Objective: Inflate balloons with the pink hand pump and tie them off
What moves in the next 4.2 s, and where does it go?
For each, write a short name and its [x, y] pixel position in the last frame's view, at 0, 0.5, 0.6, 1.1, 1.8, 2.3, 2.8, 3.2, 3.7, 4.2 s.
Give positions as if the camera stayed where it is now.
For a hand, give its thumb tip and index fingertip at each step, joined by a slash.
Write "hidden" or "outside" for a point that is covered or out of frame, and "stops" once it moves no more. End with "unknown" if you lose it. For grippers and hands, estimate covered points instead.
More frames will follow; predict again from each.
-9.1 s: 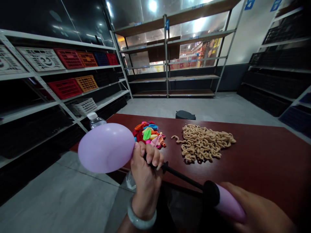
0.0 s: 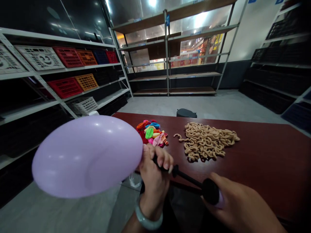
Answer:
lilac balloon: [88, 156] [103, 156] [119, 157] [120, 144] [126, 150] [126, 142] [130, 147] [138, 141] [145, 135] [168, 129]
pink hand pump: [220, 197] [219, 191] [211, 187] [218, 198] [211, 188] [217, 199] [223, 197] [207, 189] [265, 166] [286, 167]
left hand: [148, 145]/[155, 156] [159, 147]/[166, 161] [167, 150]/[174, 164] [161, 145]/[163, 156] [172, 149]/[177, 162] [163, 144]/[167, 155] [174, 149]/[179, 161] [175, 149]/[178, 160] [176, 146]/[180, 158] [195, 153]/[197, 167]
right hand: [210, 198]/[208, 189] [207, 186]/[208, 179] [201, 185]/[201, 176] [207, 199]/[208, 192] [202, 186]/[202, 176] [206, 199]/[208, 192] unknown

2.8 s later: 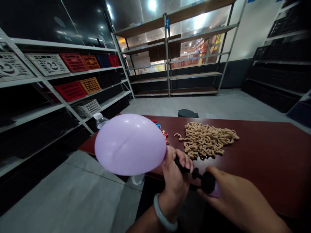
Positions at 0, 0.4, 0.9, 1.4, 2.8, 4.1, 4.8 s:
lilac balloon: [130, 144] [139, 140] [145, 134] [167, 128] [184, 129] [172, 125] [184, 113]
pink hand pump: [216, 188] [203, 183] [262, 162] [283, 164] stops
left hand: [172, 146]/[176, 157] [173, 146]/[176, 157] [174, 144]/[178, 155] [192, 150]/[195, 163] [192, 157]/[193, 164] [159, 142]/[159, 145] [180, 141]/[180, 141]

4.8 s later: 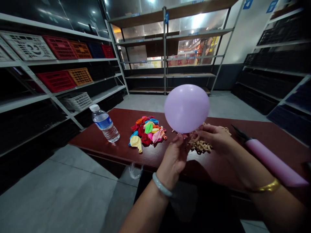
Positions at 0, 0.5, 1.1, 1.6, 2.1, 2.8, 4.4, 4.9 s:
lilac balloon: [187, 109] [188, 111] [183, 115] [180, 110] [192, 116] [196, 115] [212, 122] [221, 128]
tan curly tie: [194, 136] [195, 137] [193, 139] [195, 139] [183, 139] hidden hidden hidden
left hand: [182, 135]/[182, 136] [187, 136]/[186, 135] [192, 137]/[189, 138] [187, 135]/[183, 136] [195, 141]/[193, 140] [192, 138]/[190, 141] [205, 155]/[197, 151] [206, 161]/[199, 154]
right hand: [196, 130]/[195, 133] [196, 139]/[199, 141] [196, 142]/[197, 145] [199, 140]/[201, 143] [188, 142]/[190, 147] [176, 132]/[176, 138] [195, 146]/[190, 147] unknown

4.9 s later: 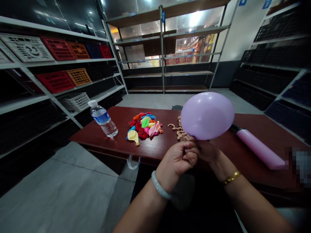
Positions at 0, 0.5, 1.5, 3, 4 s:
lilac balloon: [207, 116] [197, 114] [200, 117] [189, 119] [197, 117]
tan curly tie: hidden [201, 150] [193, 148] [199, 149] [197, 149]
left hand: [194, 146]/[188, 141] [195, 145]/[192, 142] [191, 140]/[195, 143] [196, 144]/[200, 151] [197, 142]/[199, 147]

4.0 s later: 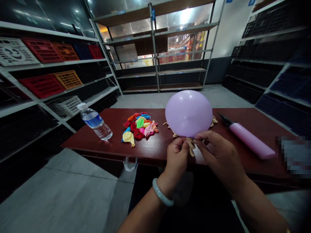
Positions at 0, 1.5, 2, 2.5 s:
lilac balloon: [189, 114] [186, 103] [175, 92] [159, 94]
left hand: [190, 139]/[193, 144] [184, 132]/[189, 134] [171, 133]/[174, 132] [172, 134]/[175, 133]
right hand: [196, 142]/[194, 139] [184, 130]/[185, 132] [180, 106]/[184, 110] [170, 104]/[172, 103]

